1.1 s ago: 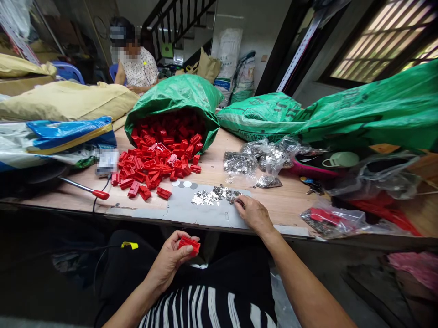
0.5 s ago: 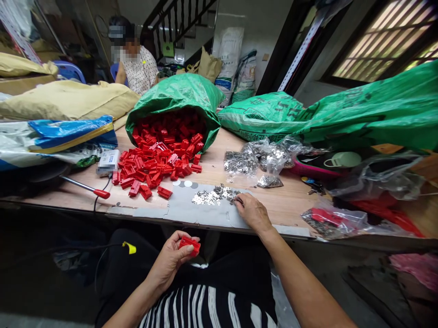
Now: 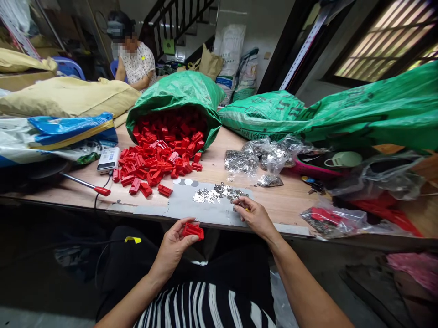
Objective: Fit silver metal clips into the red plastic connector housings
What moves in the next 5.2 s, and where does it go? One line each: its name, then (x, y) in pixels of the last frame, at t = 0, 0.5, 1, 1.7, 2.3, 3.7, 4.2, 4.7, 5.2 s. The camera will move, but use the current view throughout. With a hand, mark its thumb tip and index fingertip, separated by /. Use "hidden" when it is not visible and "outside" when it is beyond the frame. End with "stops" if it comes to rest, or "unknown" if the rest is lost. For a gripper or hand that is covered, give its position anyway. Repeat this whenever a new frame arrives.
red plastic connector housing: (193, 231) (197, 224) (199, 228) (198, 229) (200, 231) (200, 232) (202, 237) (201, 240) (192, 227)
small yellow-handled pick tool: (241, 204) (223, 217) (219, 226) (227, 220) (221, 223) (222, 222) (218, 227) (217, 231) hidden
small silver metal clip: (233, 207) (210, 219) (205, 221) (210, 221) hidden hidden hidden hidden hidden
left hand: (199, 235)/(194, 220) (205, 230)/(200, 214) (205, 233)/(203, 217) (204, 235)/(200, 220) (206, 237)/(202, 221) (206, 239)/(203, 222) (208, 242)/(208, 227) (209, 248)/(206, 231) (199, 232)/(194, 219)
right hand: (234, 205)/(233, 204) (213, 219)/(211, 218) (209, 223)/(207, 226) (214, 221)/(212, 221) (208, 225)/(213, 228) (208, 226)/(213, 226) (206, 232)/(214, 231) (210, 238)/(213, 233) (222, 201)/(221, 202)

